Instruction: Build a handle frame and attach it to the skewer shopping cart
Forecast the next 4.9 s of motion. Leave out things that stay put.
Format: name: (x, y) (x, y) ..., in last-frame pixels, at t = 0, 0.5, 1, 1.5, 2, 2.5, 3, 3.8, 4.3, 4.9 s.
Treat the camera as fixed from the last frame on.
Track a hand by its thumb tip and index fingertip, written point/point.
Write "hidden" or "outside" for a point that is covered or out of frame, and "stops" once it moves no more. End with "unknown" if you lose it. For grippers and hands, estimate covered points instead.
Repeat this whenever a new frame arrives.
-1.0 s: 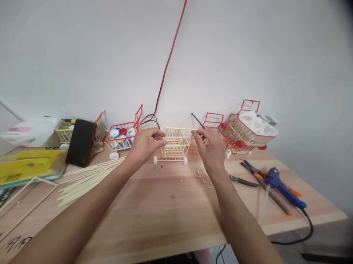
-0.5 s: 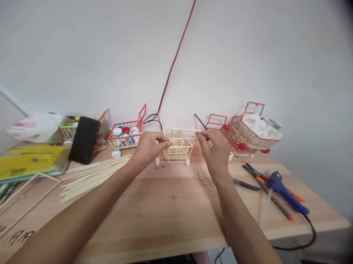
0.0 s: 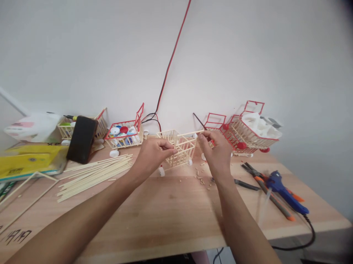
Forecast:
left hand: (176, 151)/(174, 154) (176, 144)/(176, 141) (179, 145)/(180, 148) (180, 146)/(180, 151) (182, 146)/(181, 151) (182, 146)/(181, 151) (186, 150)/(182, 143) (191, 166)/(202, 152) (190, 163)/(202, 146) (190, 163)/(201, 147)

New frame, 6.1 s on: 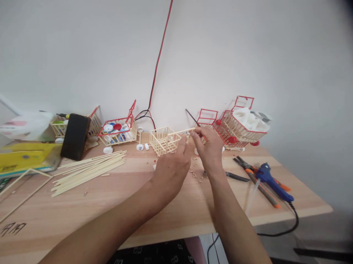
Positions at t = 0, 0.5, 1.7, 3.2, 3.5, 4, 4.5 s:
unpainted wooden skewer shopping cart: (167, 144) (167, 145) (169, 147) (169, 164) (173, 168) (172, 180) (163, 175)
left hand: (179, 155)/(189, 142) (180, 157)/(189, 142) (158, 141)/(160, 141) (165, 172)/(162, 177) (168, 177)/(166, 183) (175, 168)/(173, 171) (171, 143)/(172, 141)
right hand: (193, 132)/(191, 135) (193, 133)/(191, 136) (192, 131)/(191, 135) (179, 131)/(175, 133) (174, 133)/(172, 135) (172, 136)/(169, 137) (172, 135)/(167, 137)

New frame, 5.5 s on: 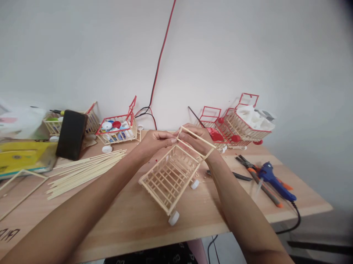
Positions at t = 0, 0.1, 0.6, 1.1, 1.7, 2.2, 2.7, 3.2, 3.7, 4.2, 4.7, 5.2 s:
unpainted wooden skewer shopping cart: (171, 176) (171, 176) (174, 182) (177, 185) (177, 186) (176, 186) (175, 183) (176, 182) (179, 174) stops
left hand: (178, 141)/(178, 143) (178, 141)/(179, 142) (178, 145)/(178, 144) (180, 147)/(180, 146) (180, 148)/(179, 147) (180, 147)/(180, 146) (178, 144)/(179, 144) (174, 140)/(177, 138) (168, 137)/(169, 138) (163, 136)/(163, 133) stops
right hand: (179, 135)/(175, 137) (179, 136)/(175, 136) (178, 138)/(178, 139) (180, 140)/(180, 141) (179, 142)/(178, 141) (179, 142)/(179, 143) (192, 134)/(184, 129) (210, 154)/(204, 153) (199, 139)/(192, 138) (195, 136)/(192, 137) (195, 136)/(191, 137) (194, 143)/(194, 139)

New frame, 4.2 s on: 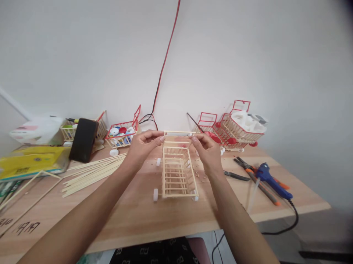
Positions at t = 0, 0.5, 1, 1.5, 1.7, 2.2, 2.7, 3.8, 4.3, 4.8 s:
right hand: (193, 138)/(191, 139) (193, 138)/(190, 139) (193, 144)/(192, 141) (193, 140)/(192, 141) (192, 140)/(192, 142) (198, 139)/(195, 140) (219, 139)/(222, 138) (215, 169)/(213, 165) unknown

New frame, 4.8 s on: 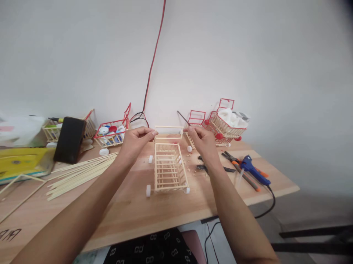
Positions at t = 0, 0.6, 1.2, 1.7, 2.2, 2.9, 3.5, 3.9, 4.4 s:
right hand: (190, 128)/(185, 132) (183, 131)/(182, 136) (183, 131)/(181, 136) (183, 131)/(181, 137) (182, 131)/(181, 136) (183, 131)/(181, 136) (183, 132)/(182, 136) (183, 131)/(181, 136) (223, 134)/(214, 135)

